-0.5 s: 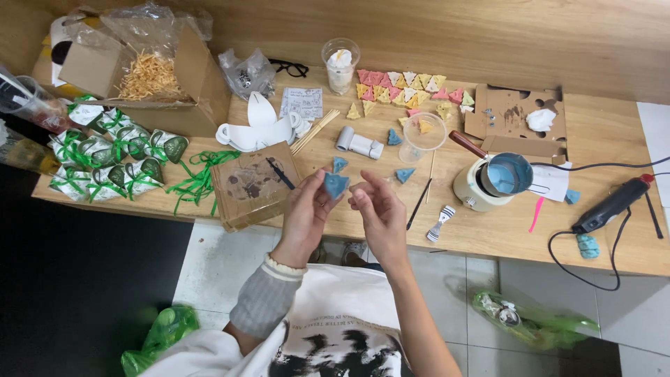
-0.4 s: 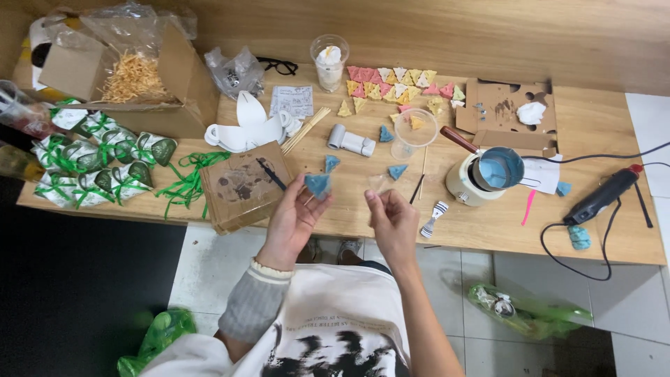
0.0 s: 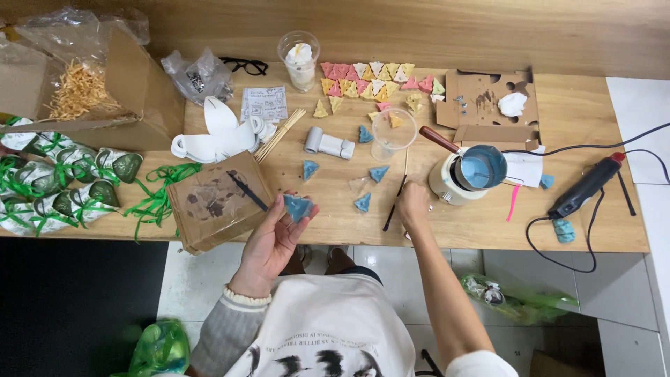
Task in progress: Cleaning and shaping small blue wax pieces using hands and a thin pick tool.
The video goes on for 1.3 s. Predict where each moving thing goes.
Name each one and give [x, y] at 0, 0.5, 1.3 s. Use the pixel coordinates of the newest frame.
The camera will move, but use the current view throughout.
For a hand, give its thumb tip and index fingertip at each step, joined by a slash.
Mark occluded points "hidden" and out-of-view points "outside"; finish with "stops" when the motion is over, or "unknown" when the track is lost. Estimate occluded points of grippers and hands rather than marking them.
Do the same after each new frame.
empty clear plastic cup: [392, 134] [392, 134] [345, 169]
thin wooden pick: [405, 169] [398, 178] [400, 139]
right hand: [404, 195]/[406, 194] [398, 161]/[406, 161] [381, 150]/[384, 140]

